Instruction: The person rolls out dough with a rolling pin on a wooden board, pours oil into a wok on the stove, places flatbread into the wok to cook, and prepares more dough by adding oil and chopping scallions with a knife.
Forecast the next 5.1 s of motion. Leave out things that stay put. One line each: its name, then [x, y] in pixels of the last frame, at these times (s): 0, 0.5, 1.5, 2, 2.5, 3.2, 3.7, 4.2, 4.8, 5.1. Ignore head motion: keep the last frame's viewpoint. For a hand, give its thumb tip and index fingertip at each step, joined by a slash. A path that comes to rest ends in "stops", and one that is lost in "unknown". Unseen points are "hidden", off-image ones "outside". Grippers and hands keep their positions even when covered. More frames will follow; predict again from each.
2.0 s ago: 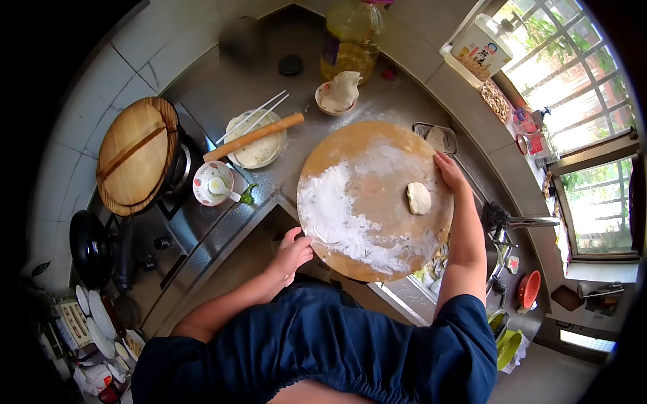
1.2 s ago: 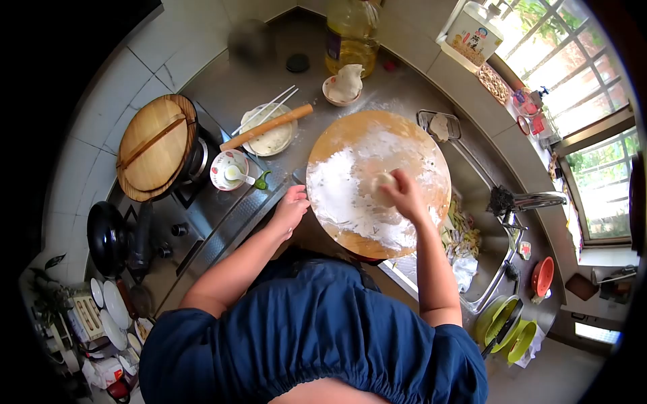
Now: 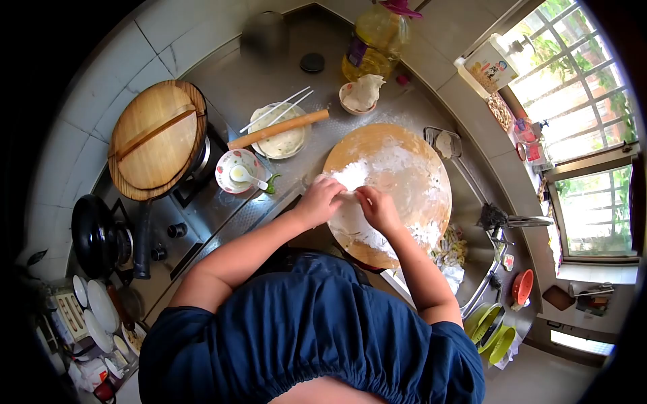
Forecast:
piece of white dough: [347, 194] hidden hidden hidden hidden [372, 186] stops
wooden rolling pin: [278, 129] [278, 129] [278, 129] [278, 129] [280, 128] [351, 185] [356, 187] [355, 198] [356, 210] [363, 168]
left hand: [340, 200]/[344, 188] [318, 174]/[324, 166] [316, 187]/[319, 175] [316, 188]/[319, 175] [282, 138]/[283, 120] [346, 187]/[355, 175] [347, 175]/[352, 150] [345, 196]/[344, 166] [342, 212]/[342, 181] [357, 139]/[357, 112]
right hand: [357, 197]/[358, 192] [332, 199]/[325, 176] [356, 170]/[361, 148] [354, 174]/[361, 152] [338, 197]/[345, 165] [391, 189]/[402, 166] [378, 184]/[399, 160] [371, 207]/[395, 180] [373, 232]/[397, 204] [387, 146]/[410, 130]

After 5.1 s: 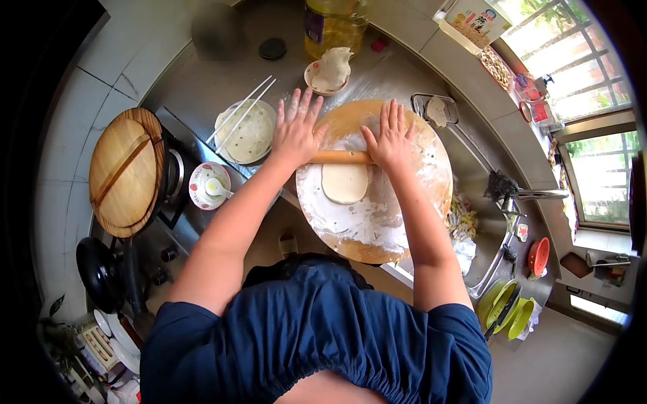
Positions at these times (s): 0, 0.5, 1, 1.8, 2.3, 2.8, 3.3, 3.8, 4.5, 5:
piece of white dough: [345, 181] [345, 181] [345, 181] [345, 181] [345, 181] [345, 181] [348, 178] [391, 186] [347, 183] [347, 183]
wooden rolling pin: [342, 157] [341, 158] [340, 185] [343, 200] [345, 176] [347, 172] [340, 221] [356, 248] [346, 191] [345, 178]
left hand: [326, 127]/[320, 97] [331, 154]/[323, 118] [322, 164]/[320, 135] [321, 203]/[321, 172] [332, 160]/[327, 128] unknown
right hand: [364, 128]/[389, 105] [360, 146]/[384, 118] [366, 163]/[384, 137] [374, 213]/[379, 191] [370, 162]/[388, 133] [368, 169]/[389, 137] [378, 221]/[376, 212] [391, 256]/[393, 248] [369, 198]/[378, 172] [372, 175]/[394, 143]

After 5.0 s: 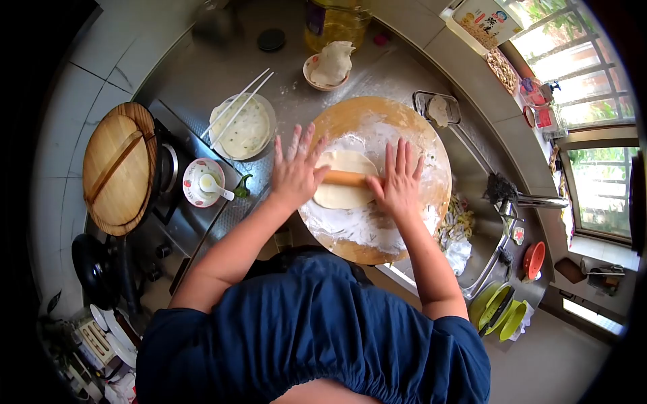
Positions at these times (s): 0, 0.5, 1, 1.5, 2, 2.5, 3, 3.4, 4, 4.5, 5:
wooden rolling pin: [343, 178] [342, 197] [341, 229] [344, 178] [346, 143] [344, 129] [342, 161] [342, 181] [343, 215] [343, 226] [351, 217]
left hand: [324, 166]/[322, 135] [323, 176]/[323, 145] [319, 241]/[319, 206] [319, 164]/[319, 133] [320, 96]/[320, 73] [325, 103]/[324, 80] [322, 136]/[330, 110] [327, 175]/[328, 141] [319, 237]/[325, 204] [324, 216]/[333, 187] [326, 220]/[332, 188]
right hand: [370, 175]/[394, 144] [373, 177]/[393, 148] [373, 235]/[383, 213] [367, 176]/[380, 147] [388, 100]/[397, 90] [364, 116]/[372, 93] [372, 160]/[371, 142] [373, 174]/[393, 144] [371, 233]/[376, 205] [370, 225]/[384, 196] [379, 230]/[387, 212]

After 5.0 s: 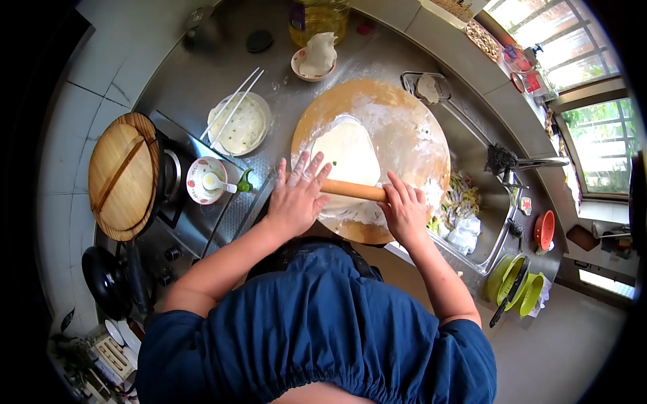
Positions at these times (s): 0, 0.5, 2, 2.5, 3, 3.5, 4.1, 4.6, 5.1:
piece of white dough: [346, 161] [346, 161] [368, 154] [352, 169] stops
wooden rolling pin: [350, 190] [371, 131] [392, 112] [392, 112] [392, 112] [336, 179] [348, 161] [358, 131] [363, 120]
left hand: [327, 199]/[329, 166] [364, 98]/[365, 74] [341, 166]/[341, 161] [320, 193]/[322, 188] [302, 164]/[315, 150] [314, 173]/[316, 146] [333, 148]/[331, 119] [334, 126]/[335, 98] [337, 94]/[336, 73]
right hand: [382, 207]/[388, 187] [392, 134]/[401, 120] [396, 147]/[392, 139] [385, 200]/[371, 189] [410, 133]/[414, 118] [371, 196]/[372, 173] [370, 167]/[385, 140] [375, 143]/[387, 118] [389, 141]/[390, 122]

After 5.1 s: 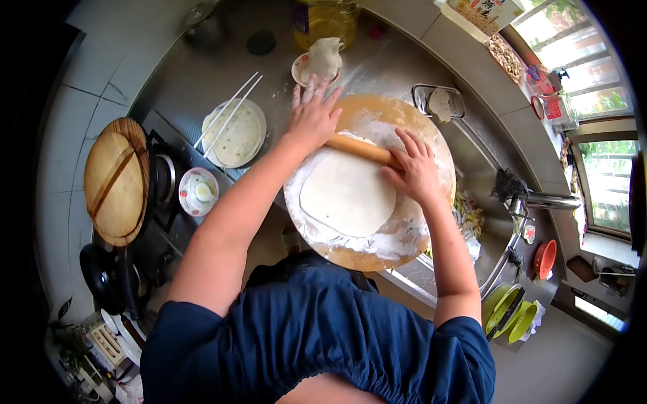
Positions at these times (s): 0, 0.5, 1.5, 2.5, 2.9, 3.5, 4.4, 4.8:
wooden rolling pin: [360, 149] [349, 193] [326, 246] [351, 184] [370, 141] [371, 132] [344, 235] [341, 252]
left hand: [337, 109]/[338, 86] [327, 163]/[344, 137] [298, 256]/[305, 223] [328, 175]/[327, 142] [358, 94]/[359, 73] [358, 107]/[367, 81] [317, 233]/[328, 204] [303, 247]/[317, 226]
right hand: [390, 167]/[393, 146] [386, 189]/[399, 165] [342, 276]/[358, 250] [370, 203]/[392, 173] [393, 114]/[408, 94] [404, 148]/[402, 134] [370, 251]/[388, 228] [376, 272]/[379, 257]

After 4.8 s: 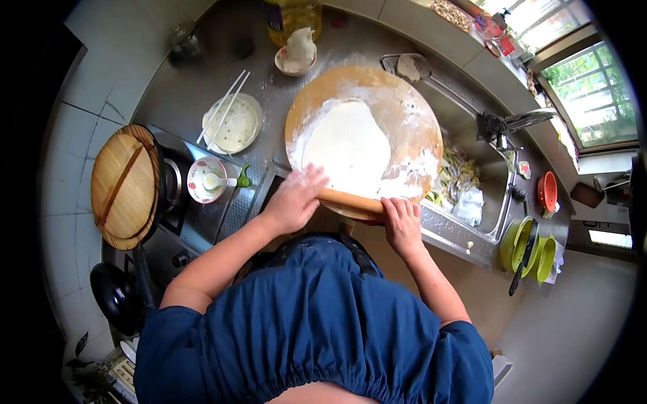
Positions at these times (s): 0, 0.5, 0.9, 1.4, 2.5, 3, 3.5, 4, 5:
piece of white dough: [346, 150] [343, 153] [345, 154] [348, 158] [371, 138] [346, 149] [328, 164] stops
wooden rolling pin: [352, 201] [406, 116] stops
black wok with wooden handle: [116, 299] [116, 299] [116, 299] [116, 299] [116, 299] [116, 299] [116, 299] [114, 312] [99, 329]
left hand: [316, 199]/[324, 174] [315, 150]/[300, 141] [313, 148]/[304, 142] [314, 149]/[308, 145] [339, 150]/[337, 146] [323, 187]/[324, 183] [219, 287]/[204, 279] [158, 346]/[163, 339] [140, 362]/[125, 353]
right hand: [389, 214]/[388, 197] [427, 138]/[431, 121] [355, 106]/[352, 99] [366, 109]/[366, 109] [420, 82]/[419, 84] [405, 187]/[397, 176] [311, 185]/[301, 182] [178, 294]/[164, 296] [211, 285]/[200, 281]

